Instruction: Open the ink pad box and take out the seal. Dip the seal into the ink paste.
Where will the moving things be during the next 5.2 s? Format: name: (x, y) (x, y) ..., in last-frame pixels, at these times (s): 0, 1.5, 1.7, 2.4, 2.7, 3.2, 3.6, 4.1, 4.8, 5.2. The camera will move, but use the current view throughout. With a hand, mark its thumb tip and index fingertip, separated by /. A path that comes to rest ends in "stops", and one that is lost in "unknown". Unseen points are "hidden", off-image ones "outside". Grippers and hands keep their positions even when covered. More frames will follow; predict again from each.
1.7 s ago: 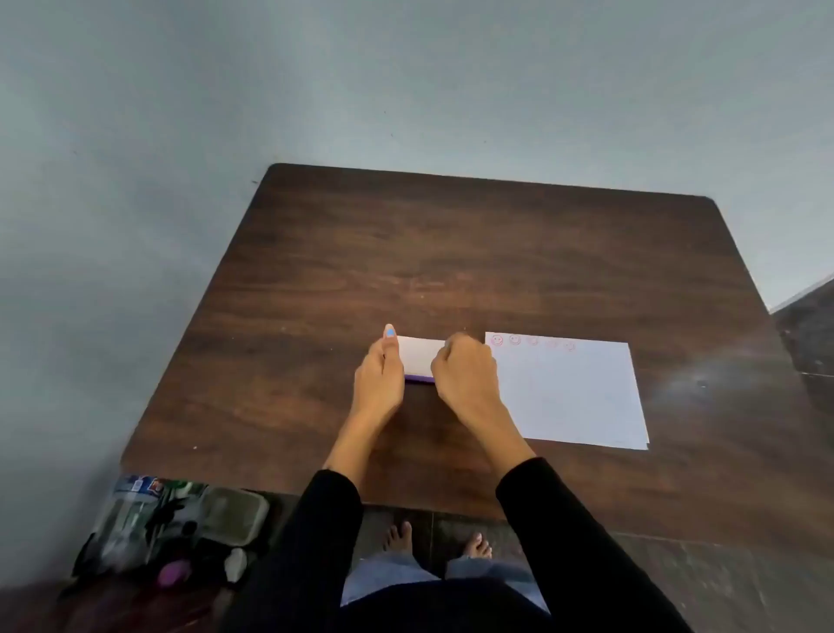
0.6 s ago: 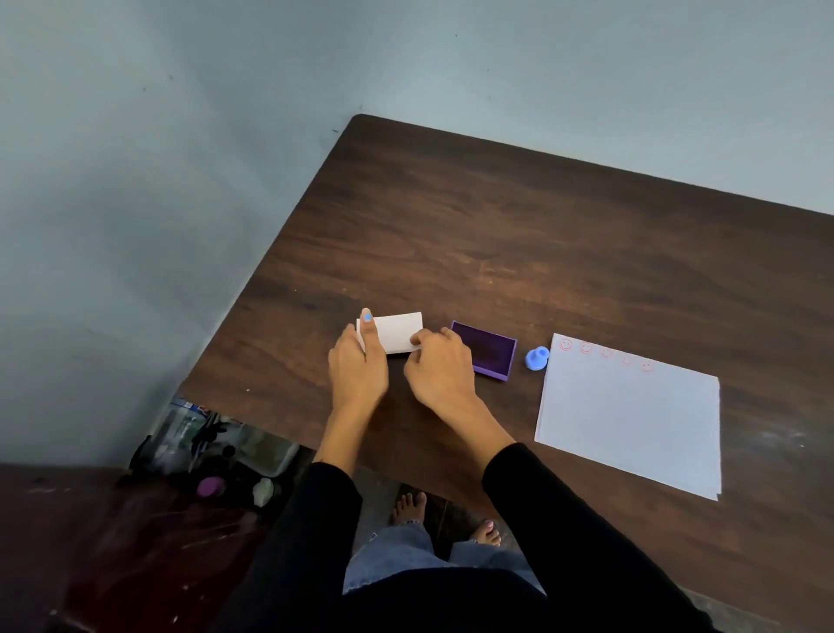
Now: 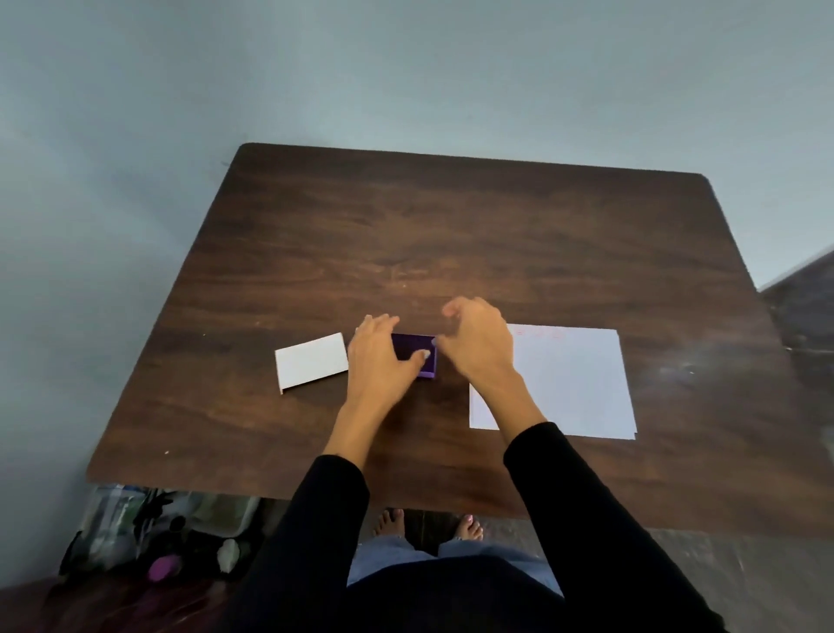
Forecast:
small blue stamp: hidden (455, 332) (456, 332) (477, 308) (495, 295) (446, 317) (451, 312) (433, 330) (417, 353) (417, 351)
round blue stamp cap: hidden (447, 344) (448, 345) (456, 380) stops
left hand: (422, 347)/(394, 315) (453, 346)/(439, 336) (456, 346)/(442, 336) (462, 396)/(444, 356) (444, 383)/(364, 336) (427, 377)/(365, 348) stops
right hand: (442, 334)/(448, 308) (446, 328)/(452, 325) (451, 333)/(452, 321) (480, 306)/(479, 291) (494, 298)/(483, 292) (449, 307)/(449, 305) (458, 306)/(446, 310) (435, 323)/(443, 316) (408, 353)/(419, 346) (406, 352)/(417, 345)

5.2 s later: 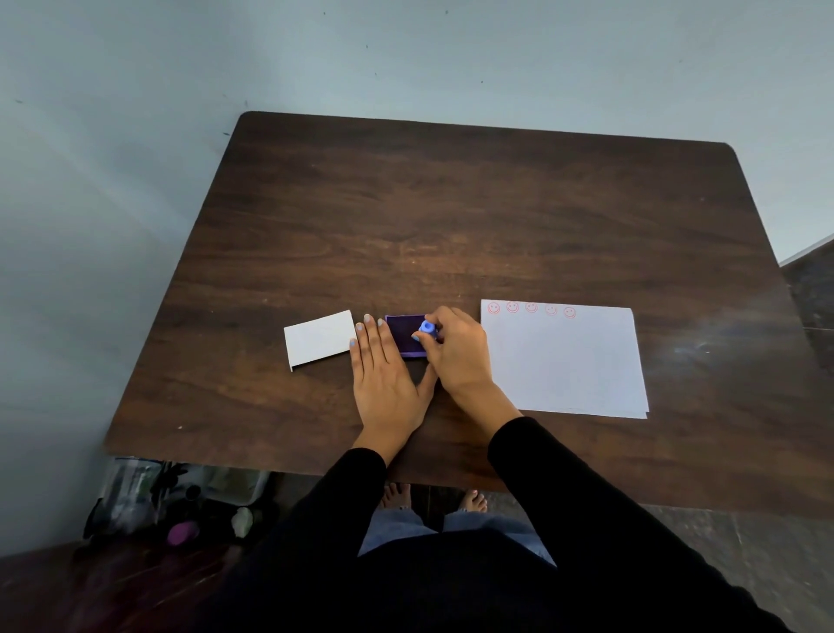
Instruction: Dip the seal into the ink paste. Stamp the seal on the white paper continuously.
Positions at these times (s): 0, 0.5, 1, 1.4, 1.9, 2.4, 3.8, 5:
small blue stamp: (427, 329) (427, 331) (549, 287) (621, 306) (616, 314) (602, 311) (590, 311) (678, 305)
left hand: (431, 357)/(376, 321) (429, 359)/(376, 322) (477, 383)/(477, 347) (498, 377)/(479, 324) (502, 355)/(489, 294) (501, 355)/(488, 293) (501, 356)/(485, 294) (506, 350)/(487, 288)
right hand: (416, 330)/(427, 323) (416, 330)/(428, 324) (555, 279)/(561, 284) (634, 305)/(625, 303) (626, 312)/(616, 314) (601, 310)/(614, 302) (582, 308)/(591, 304) (676, 295)/(686, 305)

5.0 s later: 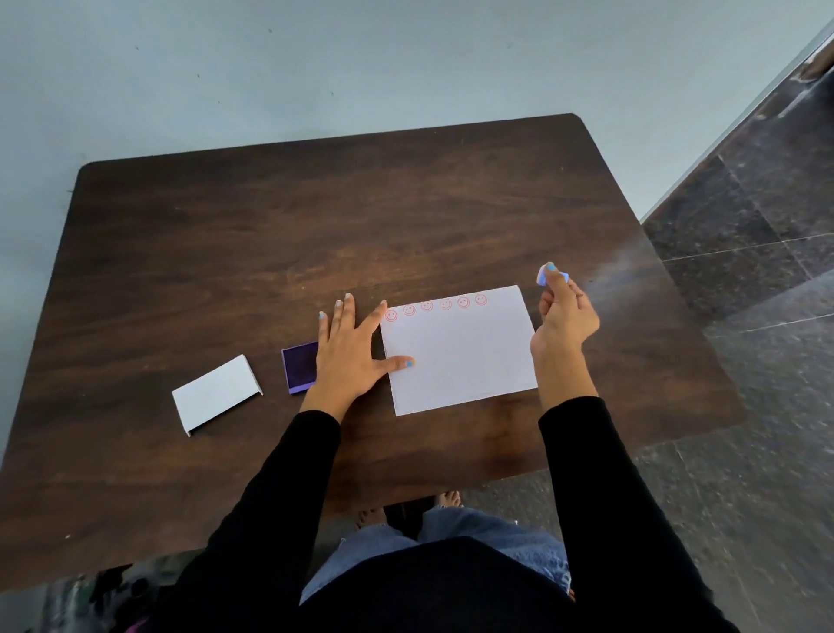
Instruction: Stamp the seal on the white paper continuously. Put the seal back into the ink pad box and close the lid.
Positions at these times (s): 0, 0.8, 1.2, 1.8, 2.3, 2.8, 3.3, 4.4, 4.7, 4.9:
white ink pad lid: (216, 393) (216, 393) (216, 393) (216, 393) (216, 393) (216, 393) (216, 393) (217, 387) (274, 349) (310, 350)
small blue stamp: (549, 275) (523, 268) (363, 289) (333, 310) (330, 319) (354, 325) (368, 346) stops
round blue stamp cap: hidden (370, 360) (347, 315) (325, 319) (324, 327) (351, 334) (368, 353) stops
left hand: (411, 354)/(381, 297) (376, 368)/(368, 355) (356, 322)/(345, 302) (336, 328)/(309, 305) (328, 334)/(310, 318) (330, 345)/(309, 313) (300, 343)/(287, 317) (163, 411)/(151, 415) (214, 376)/(207, 369) (261, 380)/(241, 369)
right hand: (545, 266)/(554, 273) (519, 262)/(525, 267) (362, 288)/(361, 282) (327, 311)/(332, 297) (329, 322)/(327, 306) (351, 326)/(354, 310) (366, 353)/(362, 335) (256, 419)/(235, 376) (294, 377)/(294, 345) (326, 373)/(331, 347)

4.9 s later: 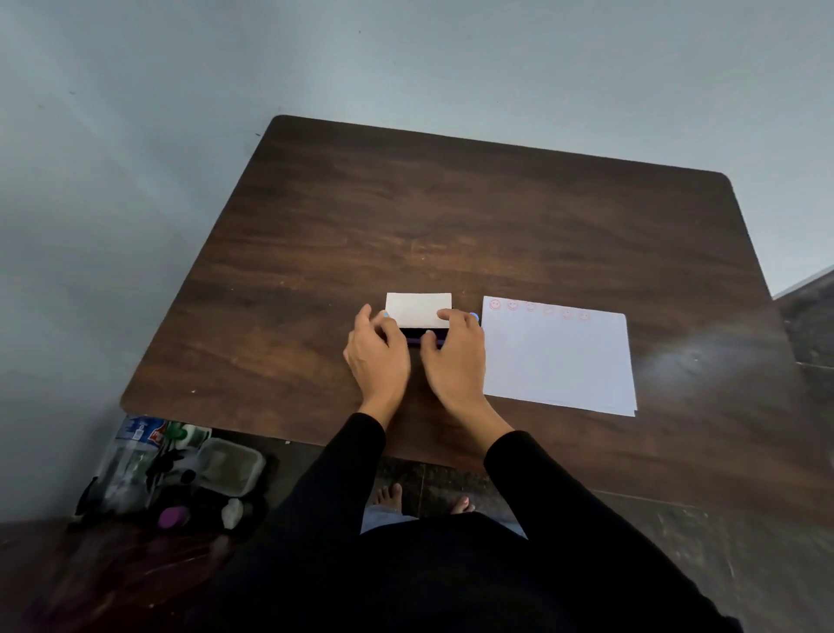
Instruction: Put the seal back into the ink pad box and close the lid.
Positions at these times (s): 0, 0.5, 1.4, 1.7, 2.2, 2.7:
left hand: (378, 318)/(361, 305) (396, 337)/(375, 314) (395, 330)/(379, 313) (396, 330)/(377, 313) (390, 327)/(367, 308) (393, 325)/(375, 302)
right hand: (432, 331)/(440, 312) (440, 338)/(450, 320) (431, 344)/(442, 320) (427, 347)/(438, 321) (469, 321)/(478, 297) (463, 324)/(469, 307)

